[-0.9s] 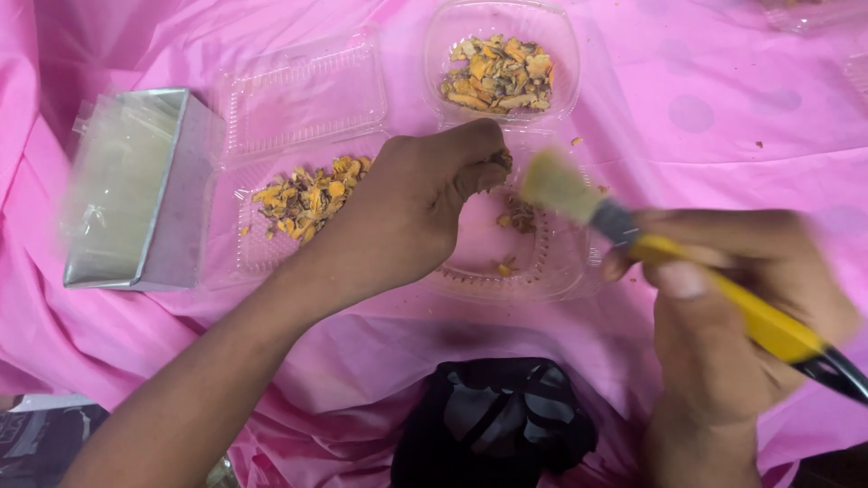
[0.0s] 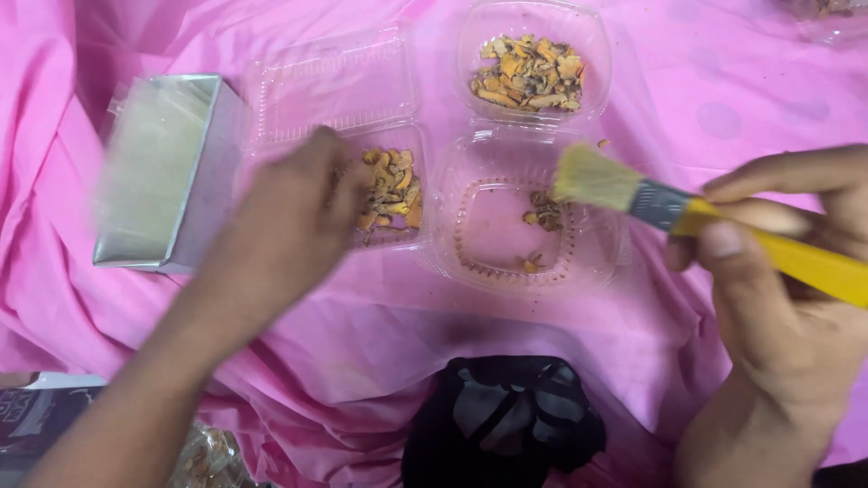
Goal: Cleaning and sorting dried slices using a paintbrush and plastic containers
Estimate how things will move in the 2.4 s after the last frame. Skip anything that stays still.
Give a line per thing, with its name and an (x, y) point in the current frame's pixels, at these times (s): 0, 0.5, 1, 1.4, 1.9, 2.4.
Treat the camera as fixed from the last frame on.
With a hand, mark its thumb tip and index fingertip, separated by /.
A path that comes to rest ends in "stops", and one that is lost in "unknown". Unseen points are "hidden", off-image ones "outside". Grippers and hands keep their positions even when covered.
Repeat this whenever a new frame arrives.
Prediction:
yellow and black paintbrush: (739, 237) (708, 192) (651, 191) (613, 171) (643, 259) (627, 187)
left hand: (367, 176)/(367, 186) (450, 196)/(445, 177) (450, 196)/(447, 171) (449, 197)/(448, 182) (445, 201)/(450, 175) (452, 201)/(449, 180)
right hand: (690, 228)/(712, 194) (637, 213)/(625, 204) (598, 219)/(580, 204) (559, 184)/(554, 187) (608, 285)/(583, 279) (593, 207)/(577, 200)

